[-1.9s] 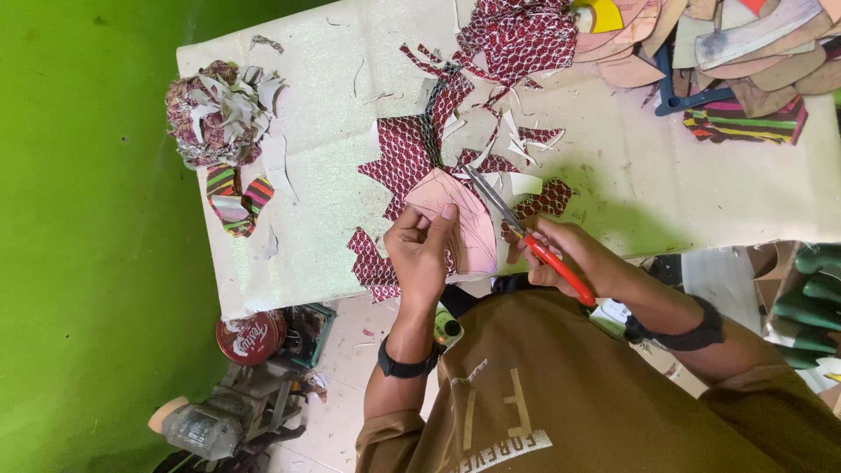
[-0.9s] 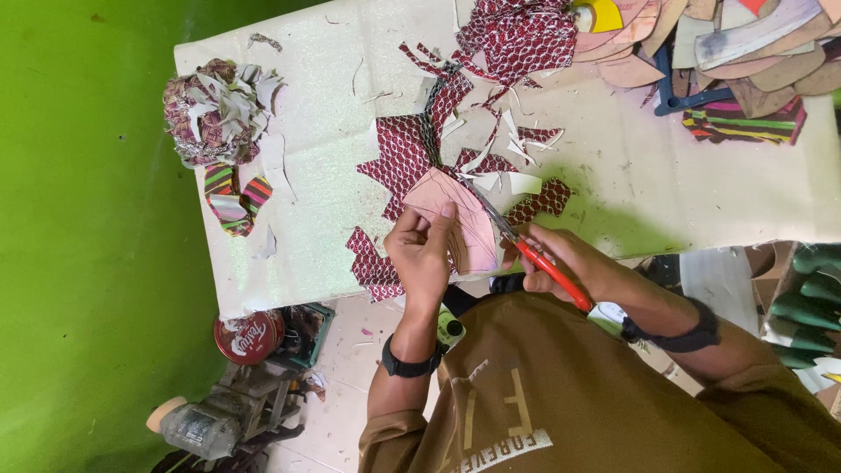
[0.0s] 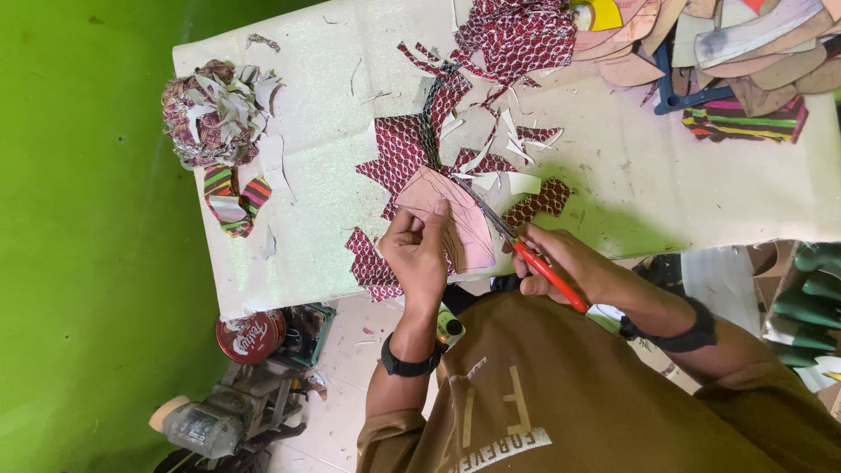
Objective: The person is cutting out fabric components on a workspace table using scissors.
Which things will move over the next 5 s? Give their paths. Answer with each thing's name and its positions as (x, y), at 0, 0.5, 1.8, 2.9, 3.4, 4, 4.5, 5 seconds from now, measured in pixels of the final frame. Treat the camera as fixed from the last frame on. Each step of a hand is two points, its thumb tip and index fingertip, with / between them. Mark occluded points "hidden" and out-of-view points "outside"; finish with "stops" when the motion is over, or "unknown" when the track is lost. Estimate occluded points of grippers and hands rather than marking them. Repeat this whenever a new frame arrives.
red and yellow handled scissors: (515, 243) (514, 243) (518, 243) (516, 242) (528, 216) (521, 240) (516, 238) (513, 237)
pink curved pattern template: (455, 214) (455, 216) (463, 226) (470, 232) stops
left hand: (441, 205)/(443, 204) (442, 206)/(441, 199) (452, 216)/(452, 205) (458, 222)/(461, 214) (457, 222)/(460, 211) (455, 223)/(451, 202) stops
right hand: (518, 295)/(522, 265) (517, 300)/(523, 263) (529, 302)/(531, 259) (536, 306)/(527, 258) (544, 276)/(518, 225) (537, 305)/(529, 252) (536, 300)/(521, 253) (538, 302)/(515, 257)

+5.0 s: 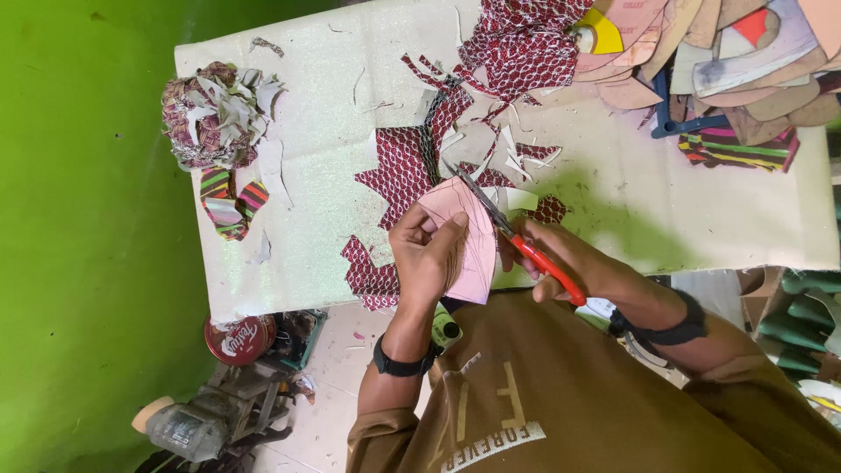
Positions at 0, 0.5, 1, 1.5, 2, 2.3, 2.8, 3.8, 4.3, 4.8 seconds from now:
red and yellow handled scissors: (514, 238) (503, 223) (449, 229) (402, 216) (379, 216) (367, 214) (353, 218) (361, 230) (362, 230) (377, 231)
pink curved pattern template: (469, 233) (433, 213) (375, 193) (343, 181) (318, 180) (306, 180) (297, 187) (302, 205) (310, 209) (321, 213)
large maroon patterned fabric sheet: (403, 180) (390, 168) (391, 153) (401, 146) (398, 146) (398, 147) (400, 156) stops
left hand: (460, 218)/(458, 198) (422, 201)/(417, 184) (357, 183)/(351, 170) (326, 173)/(322, 164) (298, 171)/(295, 159) (286, 171)/(283, 159) (281, 180)/(278, 168) (287, 192)/(287, 184) (295, 196)/(296, 188) (308, 199)/(307, 187)
right hand: (537, 301)/(514, 259) (521, 291)/(510, 233) (456, 292)/(440, 240) (398, 274)/(406, 231) (370, 274)/(387, 235) (357, 276)/(373, 228) (337, 281)/(360, 234) (343, 289)/(370, 245) (349, 299)/(366, 243) (361, 291)/(384, 247)

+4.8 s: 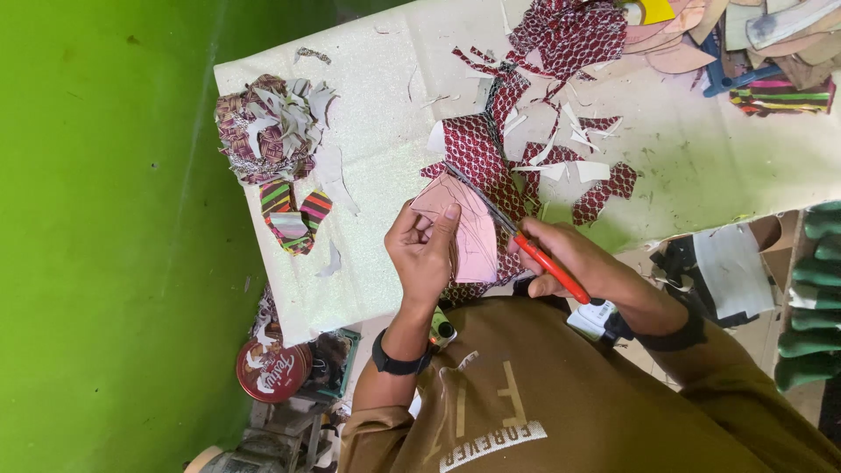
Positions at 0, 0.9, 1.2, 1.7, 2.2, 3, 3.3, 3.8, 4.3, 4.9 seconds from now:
red and yellow handled scissors: (518, 236) (504, 206) stops
pink curved pattern template: (465, 222) (442, 214) (448, 210) (471, 215) (517, 187) (548, 180) (516, 200) (508, 179) (477, 211) (444, 228)
curved maroon patterned fabric cutout: hidden (428, 189) (419, 191) (456, 186) (520, 164) (589, 25) (586, 44) (586, 44) (586, 44) hidden
left hand: (453, 209)/(448, 197) (434, 206)/(420, 186) (447, 203)/(424, 188) (474, 204)/(444, 151) (502, 195)/(503, 186) (537, 170)/(521, 157) (500, 193)/(482, 181) (493, 171)/(485, 162) (458, 204)/(455, 197) (409, 230)/(416, 221)
right hand: (531, 299)/(518, 252) (511, 226)/(515, 198) (513, 221)/(516, 190) (543, 178)/(542, 167) (567, 181)/(561, 186) outside outside (634, 83)/(633, 71) (526, 232)/(516, 203) (489, 247)/(484, 241)

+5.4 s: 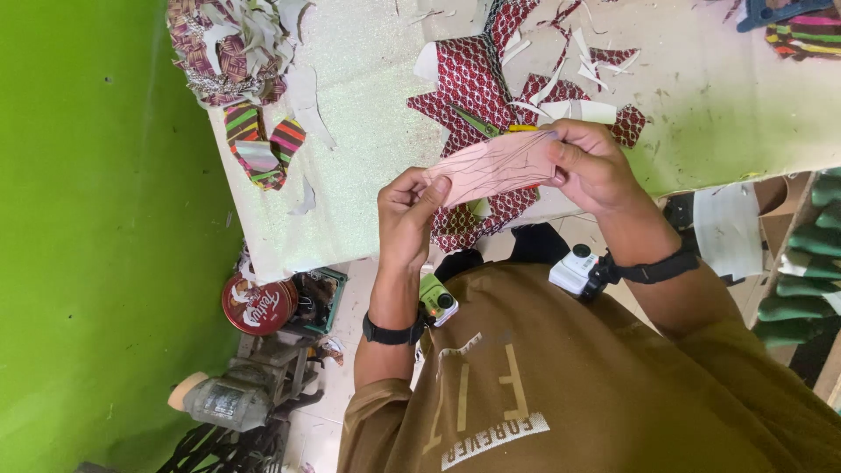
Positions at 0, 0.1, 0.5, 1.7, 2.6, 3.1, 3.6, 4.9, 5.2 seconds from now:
red and yellow handled scissors: (499, 131) (499, 131) (504, 145) (659, 105) (678, 108) (587, 124) (559, 121) (619, 93) (614, 87)
pink curved pattern template: (493, 166) (492, 160) (446, 182) (581, 133) (599, 136) (534, 169) (516, 168) (552, 115) (534, 100)
large maroon patterned fabric sheet: (473, 95) (473, 95) (473, 95) (477, 118) (463, 103) (441, 92) (467, 97) (467, 110) (461, 110)
left hand: (443, 180)/(446, 178) (446, 178)/(448, 177) (405, 197)/(407, 194) (473, 165)/(492, 178) (459, 156)/(454, 131) (447, 156)/(441, 136) (488, 175)/(483, 155) (390, 184)/(390, 179) (382, 165)/(423, 155)
right hand: (556, 148)/(546, 151) (554, 143)/(546, 149) (519, 180)/(528, 146) (608, 157)/(609, 132) (635, 151)/(646, 129) (571, 166)/(571, 145) (541, 172)/(551, 150) (577, 133)/(588, 109) (564, 123)/(567, 102)

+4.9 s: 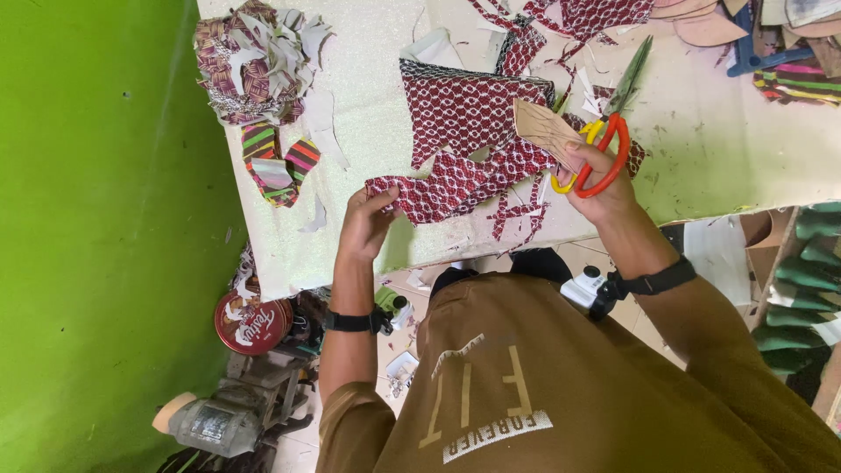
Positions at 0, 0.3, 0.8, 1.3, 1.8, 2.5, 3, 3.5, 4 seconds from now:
red and yellow handled scissors: (608, 118) (604, 112) (608, 107) (574, 140) (515, 151) (444, 181) (453, 162) (454, 176) (451, 175)
pink curved pattern template: (549, 134) (533, 119) (535, 122) (527, 190) (482, 204) (445, 218) (441, 205) stops
large maroon patterned fabric sheet: (467, 131) (462, 129) (461, 127) (460, 137) (427, 153) (416, 147) (408, 141) stops
left hand: (394, 193)/(395, 189) (392, 170)/(431, 163) (410, 163)/(420, 156) (402, 197)/(410, 204) (391, 227)/(397, 230) (393, 241)/(399, 253) (405, 236)/(399, 241) (416, 231)/(397, 244) (419, 224)/(394, 245)
right hand: (572, 151)/(581, 130) (560, 141)/(563, 123) (564, 138)/(578, 122) (556, 180)/(570, 165) (505, 191)/(509, 174) (455, 206)/(449, 188) (451, 192)/(454, 173) (460, 193)/(461, 164) (459, 195)/(456, 166)

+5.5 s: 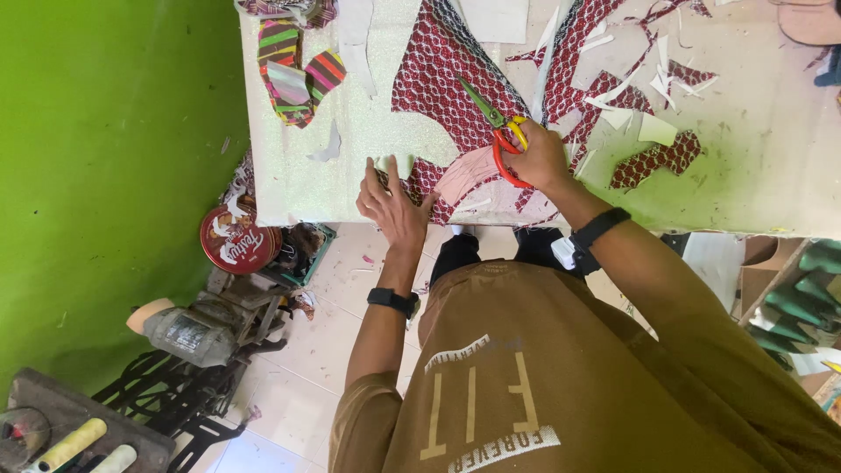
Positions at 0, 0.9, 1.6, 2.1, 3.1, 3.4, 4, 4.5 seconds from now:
red and yellow handled scissors: (502, 129) (507, 136) (539, 161) (541, 181) (529, 243) (521, 243) (516, 236) (515, 234)
left hand: (436, 198)/(387, 160) (473, 181)/(471, 165) (464, 185)/(482, 165) (465, 183)/(466, 155) (475, 183)/(454, 155) (473, 184)/(453, 157) stops
right hand: (500, 153)/(513, 127) (505, 162)/(519, 136) (533, 173)/(530, 165) (536, 209)/(536, 204) (533, 255)/(527, 275) (521, 258)/(517, 275) (512, 251)/(513, 262) (512, 249)/(518, 266)

